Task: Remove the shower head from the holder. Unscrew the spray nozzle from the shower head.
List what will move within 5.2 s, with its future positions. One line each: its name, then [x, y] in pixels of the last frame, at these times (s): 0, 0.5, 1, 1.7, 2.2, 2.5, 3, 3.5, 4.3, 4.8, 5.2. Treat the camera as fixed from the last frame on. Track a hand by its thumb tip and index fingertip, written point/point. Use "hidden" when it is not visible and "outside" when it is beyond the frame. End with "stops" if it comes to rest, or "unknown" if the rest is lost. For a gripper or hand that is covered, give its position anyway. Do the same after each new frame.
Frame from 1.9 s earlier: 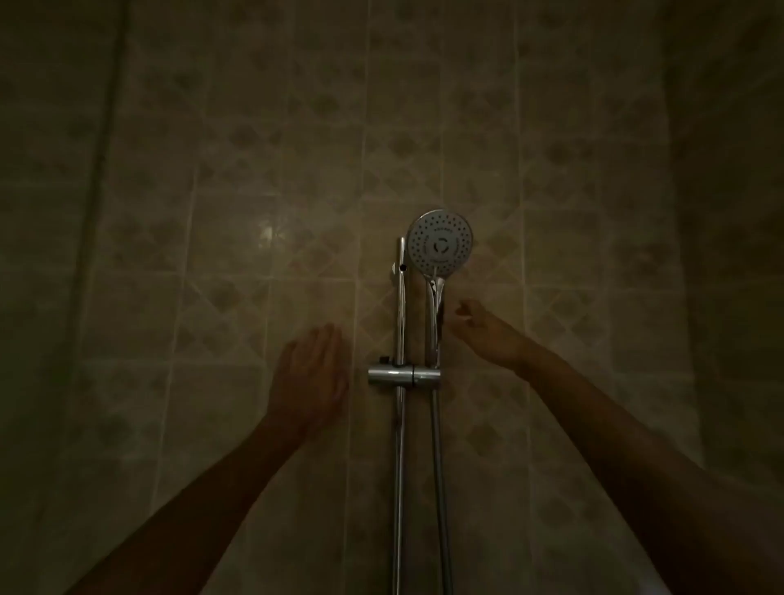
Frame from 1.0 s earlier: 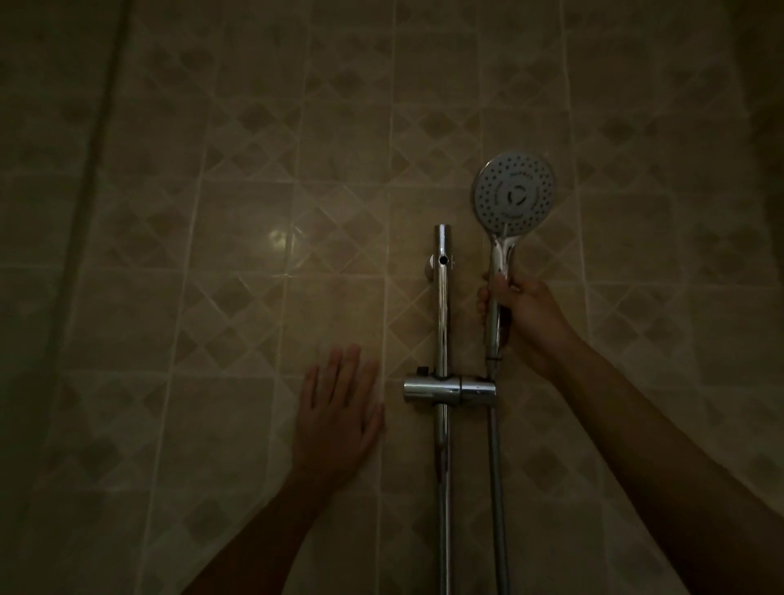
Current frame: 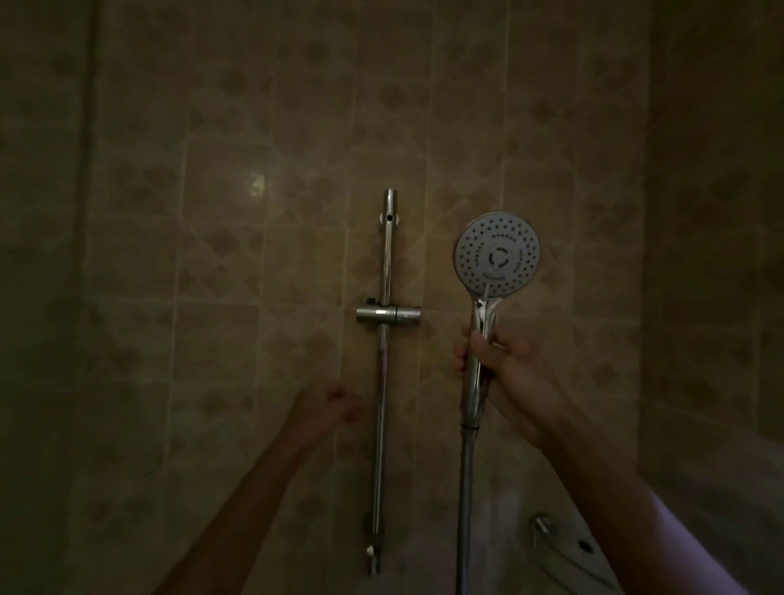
chrome handheld shower head: [488, 301] [460, 471] outside outside outside outside outside outside outside outside outside
flexible metal shower hose: [464, 509] outside outside outside outside outside outside outside outside outside outside
left hand: [354, 401]/[360, 409] outside outside outside outside outside outside outside outside outside outside
right hand: [470, 332]/[456, 342] [444, 512]/[429, 532] outside outside outside outside outside outside outside outside outside

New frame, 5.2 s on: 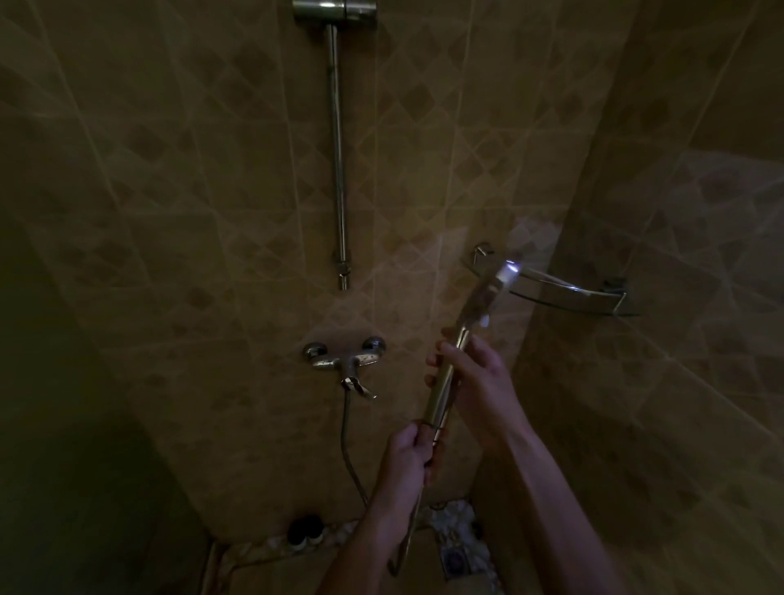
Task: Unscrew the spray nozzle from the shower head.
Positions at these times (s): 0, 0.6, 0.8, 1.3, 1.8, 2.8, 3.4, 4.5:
chrome handheld shower head: [467, 329] [467, 331] [469, 333] [466, 314] [473, 321] [469, 315] [483, 319] [486, 319]
flexible metal shower hose: [409, 534] [414, 537] [418, 532] [416, 518] [416, 518] [423, 513] [418, 539] [434, 537]
left hand: [429, 431]/[448, 437] [435, 435]/[454, 444] [436, 435]/[453, 443] [436, 423]/[454, 431] [434, 423]/[449, 433] [439, 427]/[453, 436] [443, 422]/[461, 429] [454, 430]/[472, 439]
right hand: [441, 346]/[439, 339] [444, 353]/[448, 347] [454, 357]/[449, 346] [455, 344]/[449, 332] [454, 333]/[454, 339] [454, 345]/[446, 340] [462, 342]/[452, 329] [483, 347]/[467, 338]

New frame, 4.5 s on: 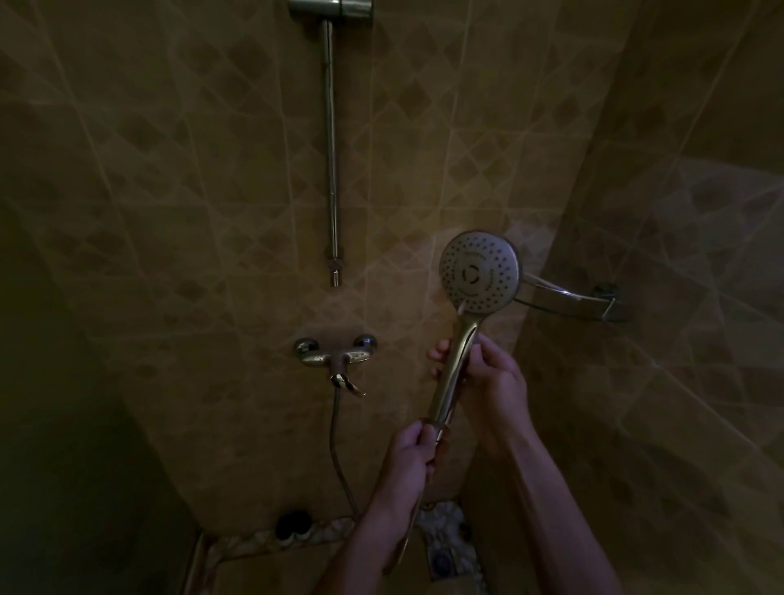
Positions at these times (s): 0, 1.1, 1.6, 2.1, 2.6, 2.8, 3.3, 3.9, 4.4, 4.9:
chrome handheld shower head: [469, 319] [476, 319] [467, 311] [459, 305] [460, 303] [466, 304] [461, 302] [460, 296] [463, 297] [504, 281]
flexible metal shower hose: [408, 534] [401, 523] [404, 520] [396, 514] [398, 507] [399, 506] [405, 505] [408, 504] [410, 503] [402, 489]
left hand: [434, 429]/[451, 437] [425, 422]/[443, 430] [428, 417]/[448, 424] [421, 413]/[439, 421] [422, 407]/[437, 416] [425, 406]/[441, 412] [428, 407]/[445, 414] [427, 403]/[445, 412] [432, 404]/[449, 413] [423, 383]/[435, 378]
right hand: [466, 347]/[450, 336] [450, 347]/[448, 339] [448, 338]/[444, 325] [446, 330]/[443, 319] [446, 329]/[437, 313] [442, 325]/[442, 315] [447, 324]/[443, 303] [450, 325]/[446, 308] [450, 321]/[442, 311] [482, 299]/[479, 291]

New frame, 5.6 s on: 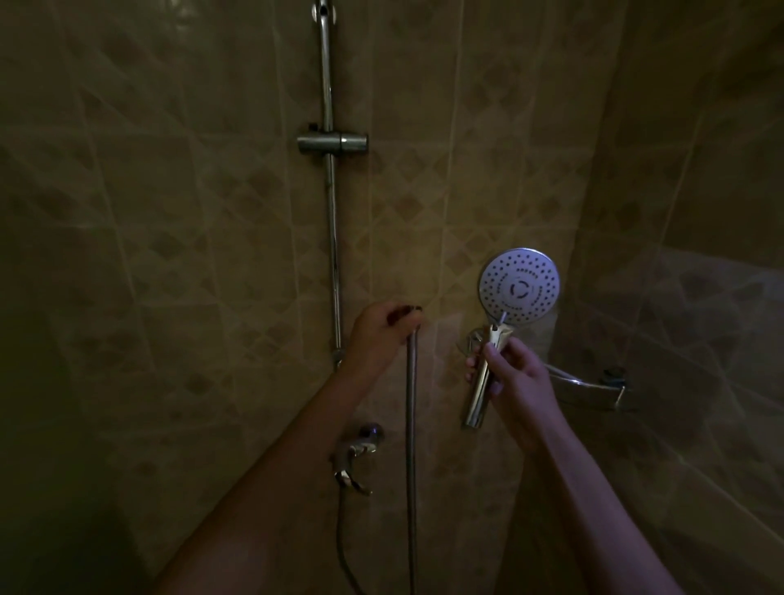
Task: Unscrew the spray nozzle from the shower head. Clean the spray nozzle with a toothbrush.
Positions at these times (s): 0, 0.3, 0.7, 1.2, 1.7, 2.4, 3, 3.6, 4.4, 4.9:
chrome handheld shower head: [503, 326] [498, 291] [494, 238] [502, 193] [515, 182] [499, 199] [486, 217] [422, 392] [400, 482] [409, 475]
flexible metal shower hose: [412, 466] [417, 405] [411, 319] [395, 255] [377, 273] [378, 291] [370, 419] stops
white toothbrush with dark bristles: [557, 372] [557, 372] [557, 372] [557, 372] [557, 372] [557, 372] [557, 372] [557, 372] [557, 372] [543, 351]
left hand: [416, 313]/[421, 314] [412, 242]/[413, 242] [418, 141]/[420, 132] [379, 61]/[381, 49] [363, 119]/[365, 111] [363, 139]/[363, 133] [353, 199]/[362, 215] [410, 448]/[421, 450] [406, 550]/[413, 551] [418, 540]/[424, 540]
right hand: [488, 350]/[478, 340] [486, 313]/[475, 306] [483, 259]/[470, 254] [490, 214]/[483, 207] [503, 206]/[498, 196] [486, 223]/[479, 214] [473, 229]/[460, 231] [409, 407]/[409, 404] [492, 371]/[492, 372] unknown

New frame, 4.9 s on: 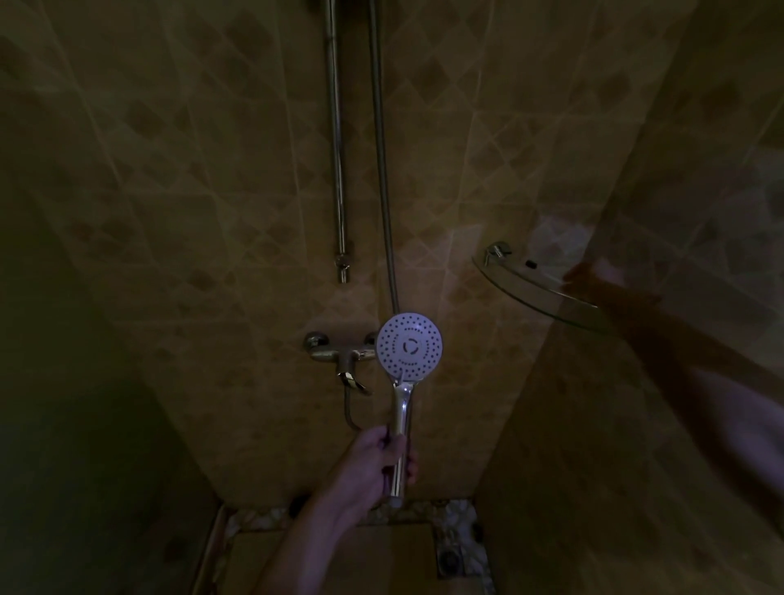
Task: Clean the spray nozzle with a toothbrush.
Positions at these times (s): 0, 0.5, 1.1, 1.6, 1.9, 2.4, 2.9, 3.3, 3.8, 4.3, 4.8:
chrome handheld shower head: [404, 385] [400, 384] [371, 448] [361, 505] [362, 515] [375, 512] [379, 517] [379, 516] [368, 518] [365, 517] [372, 508]
white toothbrush with dark bristles: [556, 262] [558, 250] [451, 416] [426, 479] [424, 467] [441, 446] [428, 465] [426, 459] [414, 489] [423, 456] [430, 437]
left hand: [407, 443]/[413, 443] [404, 442]/[411, 442] [368, 508]/[368, 515] [353, 537]/[360, 561] [351, 550]/[352, 584] [365, 548]/[361, 578] [368, 546]/[360, 582] [368, 550]/[361, 587] [359, 549]/[355, 585] [355, 543]/[351, 588] [362, 536]/[357, 580]

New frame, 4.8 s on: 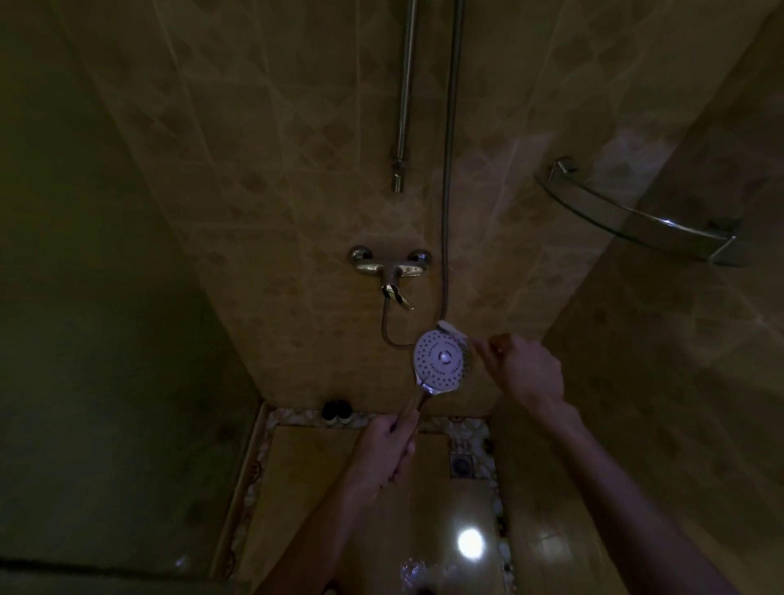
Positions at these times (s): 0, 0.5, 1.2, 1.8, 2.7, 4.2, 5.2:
chrome handheld shower head: [428, 390] [419, 390] [421, 394] [423, 396] [419, 394] [415, 382] [414, 377]
white toothbrush with dark bristles: [475, 343] [453, 385] [450, 364] [478, 349] [480, 351] [464, 376] [449, 396]
right hand: [474, 337]/[495, 364] [453, 380]/[481, 405] [450, 354]/[471, 378] [477, 342]/[496, 365] [481, 347]/[495, 371] [468, 380]/[469, 394] [452, 395]/[459, 406]

